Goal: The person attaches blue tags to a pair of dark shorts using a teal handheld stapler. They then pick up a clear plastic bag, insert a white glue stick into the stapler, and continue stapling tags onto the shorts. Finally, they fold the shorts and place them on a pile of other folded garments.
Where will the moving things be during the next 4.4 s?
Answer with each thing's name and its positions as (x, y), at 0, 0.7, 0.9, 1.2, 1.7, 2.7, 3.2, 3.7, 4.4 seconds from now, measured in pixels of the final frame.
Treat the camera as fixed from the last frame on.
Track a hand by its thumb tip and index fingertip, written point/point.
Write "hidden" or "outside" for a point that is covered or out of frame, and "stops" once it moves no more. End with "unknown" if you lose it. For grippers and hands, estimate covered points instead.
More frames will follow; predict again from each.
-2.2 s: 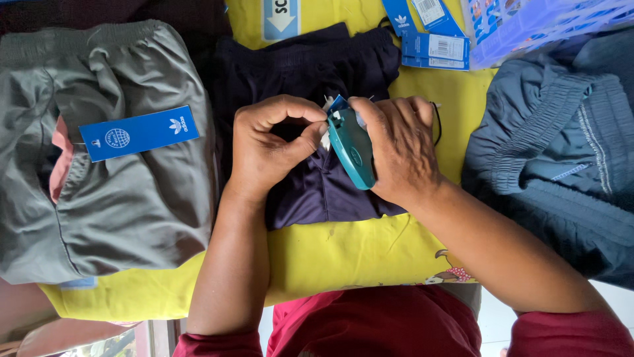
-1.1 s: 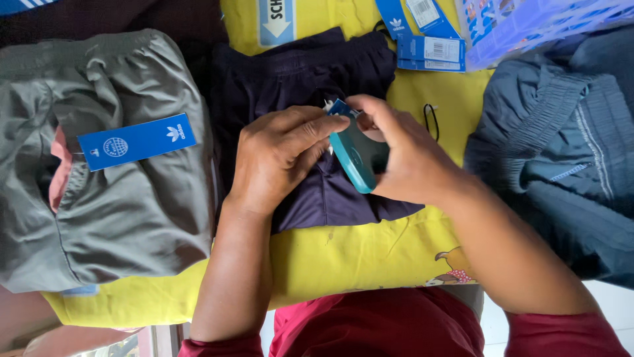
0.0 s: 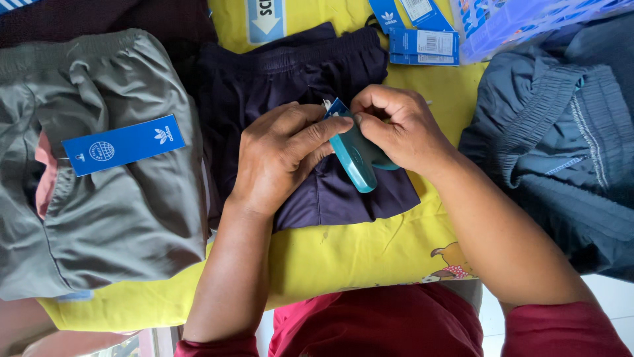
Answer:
teal tagging gun: (357, 154) (356, 144) (353, 140) (356, 135) (371, 137) (374, 130) (380, 118) (389, 106) (380, 135)
blue barcode tag: (338, 107) (327, 100) (331, 95) (328, 94) (328, 108) (332, 113) (305, 110) (313, 145) (283, 118)
white plastic fastener strip: hidden hidden hidden hidden (337, 132) (342, 128) (352, 111) (359, 119) (343, 120)
left hand: (336, 148)/(346, 119) (333, 136)/(335, 108) (332, 133)/(318, 86) (294, 111)/(299, 92) (327, 121)/(326, 103) (337, 140)/(331, 107) (298, 115)/(270, 79) (322, 119)/(321, 108) (342, 142)/(321, 119)
right hand: (359, 116)/(356, 122) (380, 170)/(351, 92) (363, 155)/(349, 95) (363, 148)/(347, 92) (345, 136)/(353, 115) (344, 135)/(347, 128) (354, 139)/(349, 135) (394, 105)/(369, 120) (350, 122)/(368, 109)

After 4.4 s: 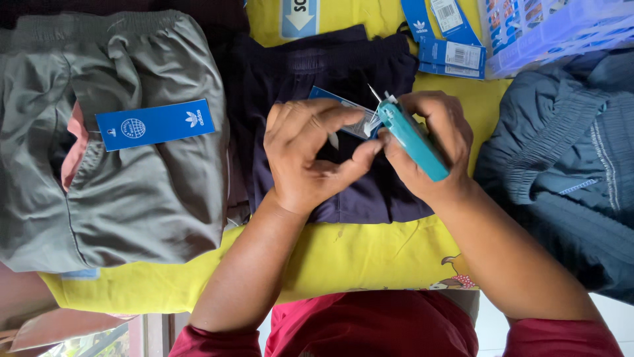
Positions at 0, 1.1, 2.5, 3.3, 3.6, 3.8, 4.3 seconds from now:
teal tagging gun: (410, 139) (428, 109) (410, 129) (422, 135) (417, 141) stops
white plastic fastener strip: (374, 121) (387, 108) (369, 128) (397, 136) (391, 146) (388, 146) (379, 136)
left hand: (380, 142)/(363, 117) (356, 125)/(355, 109) (348, 112)/(355, 113) (361, 135)/(371, 135) (362, 134)/(385, 137) (364, 131)/(376, 136) (353, 122)/(344, 132)
right hand: (381, 124)/(401, 112) (406, 118)/(391, 123) (381, 144)/(370, 150) (392, 147)/(390, 120) (388, 149)/(385, 131) (382, 149)/(381, 135) (385, 141)/(389, 123)

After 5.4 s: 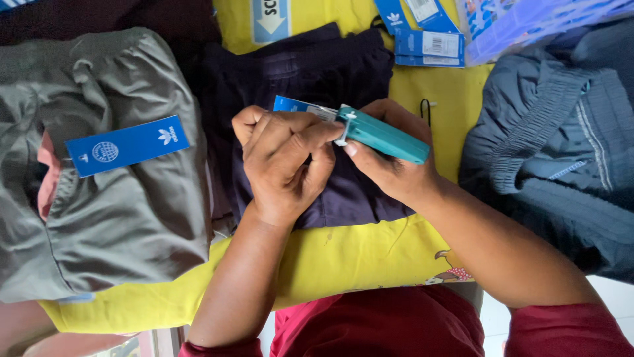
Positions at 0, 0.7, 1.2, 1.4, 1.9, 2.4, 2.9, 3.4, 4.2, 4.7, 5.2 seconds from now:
teal tagging gun: (382, 136) (388, 128) (381, 132) (381, 135) (375, 133) (377, 129) (370, 138) (370, 137) (368, 145) (368, 138) (377, 127)
white plastic fastener strip: (345, 132) (349, 121) (342, 126) (339, 128) (330, 124) (336, 119) (328, 124) (329, 125) (328, 148) (318, 129) (329, 111)
left hand: (325, 131)/(340, 131) (319, 115)/(319, 124) (342, 126)/(341, 124) (335, 124)/(336, 127) (316, 121)/(323, 120) (336, 123)/(332, 127) (326, 124)/(326, 124) (338, 132)/(326, 109) (324, 129)/(328, 124) (300, 120)/(301, 104) (326, 130)/(324, 103)
right hand: (349, 138)/(356, 127) (356, 129)/(366, 120) (350, 135)/(360, 124) (350, 134)/(360, 127) (344, 140)/(350, 127) (349, 131)/(355, 123) (342, 138)/(349, 127) (340, 134)/(351, 124) (345, 149)/(355, 134) (351, 140)/(362, 129) (361, 125)/(376, 118)

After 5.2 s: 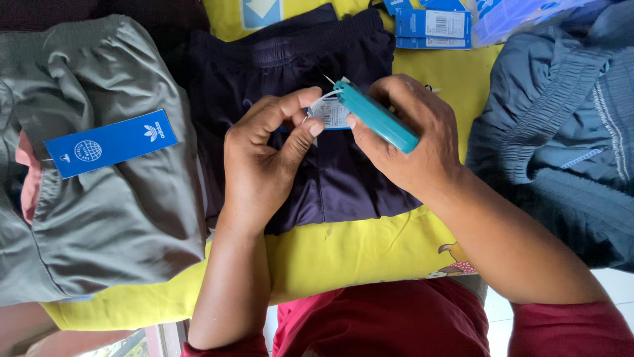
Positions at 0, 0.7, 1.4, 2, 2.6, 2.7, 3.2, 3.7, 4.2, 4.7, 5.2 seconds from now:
teal tagging gun: (375, 117) (372, 122) (365, 133) (364, 117) (436, 67) (441, 64) (540, 32) (588, 14) (547, 37) (523, 48) (505, 66)
white plastic fastener strip: (323, 101) (317, 109) (315, 110) (274, 110) (307, 84) (316, 80) (438, 74) (467, 36) hidden hidden hidden
left hand: (319, 122)/(317, 93) (322, 117)/(321, 112) (319, 120)/(319, 114) (259, 109)/(274, 110) (278, 101)/(285, 91) (287, 102)/(293, 89) (419, 80)/(428, 77) (451, 48)/(459, 41) (494, 20)/(489, 22) (488, 29)/(489, 49) (475, 36)/(469, 53)
right hand: (357, 115)/(374, 108) (341, 127)/(354, 115) (342, 127)/(358, 123) (358, 116)/(372, 98) (410, 72)/(394, 69) (413, 77)/(396, 70) (487, 47)/(480, 51) (528, 29)/(528, 25) (505, 44)/(513, 40) (502, 50)/(498, 40) (502, 57)/(504, 38)

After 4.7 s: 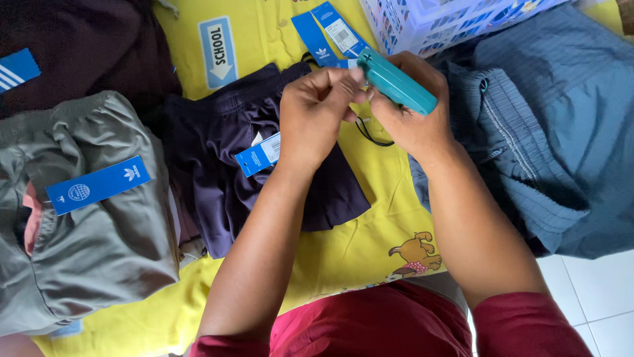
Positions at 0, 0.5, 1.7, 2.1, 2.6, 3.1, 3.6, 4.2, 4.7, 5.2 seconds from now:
teal tagging gun: (396, 81) (383, 96) (371, 90) (373, 87) (376, 89) (362, 96) (365, 95) (365, 97) (430, 71) (403, 97)
left hand: (357, 73)/(367, 85) (344, 79)/(347, 90) (311, 84)/(326, 85) (317, 85)/(326, 78) (340, 96)/(337, 79) (320, 81)/(323, 78) (324, 79)/(326, 75) (323, 77)/(329, 70) (363, 133)/(367, 111) (389, 158)/(402, 129)
right hand: (383, 84)/(376, 78) (381, 89)/(375, 77) (343, 103)/(343, 101) (340, 111)/(339, 104) (349, 113)/(351, 99) (329, 126)/(325, 114) (330, 118)/(329, 115) (331, 116)/(331, 114) (397, 86)/(395, 82) (394, 118)/(391, 98)

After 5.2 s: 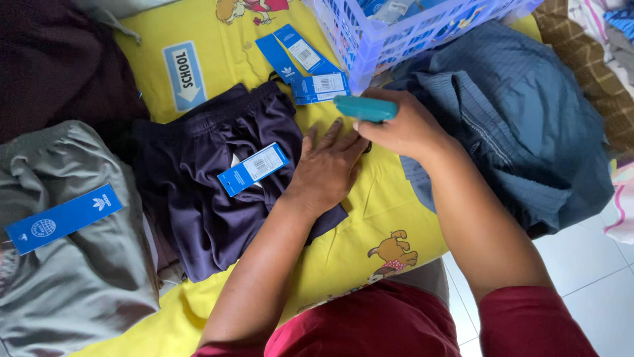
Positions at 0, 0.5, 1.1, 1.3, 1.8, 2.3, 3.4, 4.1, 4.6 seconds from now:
teal tagging gun: (366, 108) (404, 93) (407, 91) (416, 89) (432, 87) (455, 71) outside (375, 102) (344, 150)
clear plastic bag of white fasteners: hidden hidden outside outside outside outside outside (302, 107) (309, 139)
left hand: (359, 164)/(368, 137) (356, 156)/(362, 139) (377, 114)/(382, 111) (382, 113)/(381, 106) (375, 77)/(374, 74) outside outside (257, 77)/(268, 73) (287, 108)/(285, 109)
right hand: (359, 127)/(355, 109) (393, 112)/(389, 101) (393, 101)/(392, 90) (394, 96)/(394, 83) (398, 86)/(400, 81) (420, 72)/(420, 70) outside (369, 127)/(377, 59) (369, 129)/(358, 86)

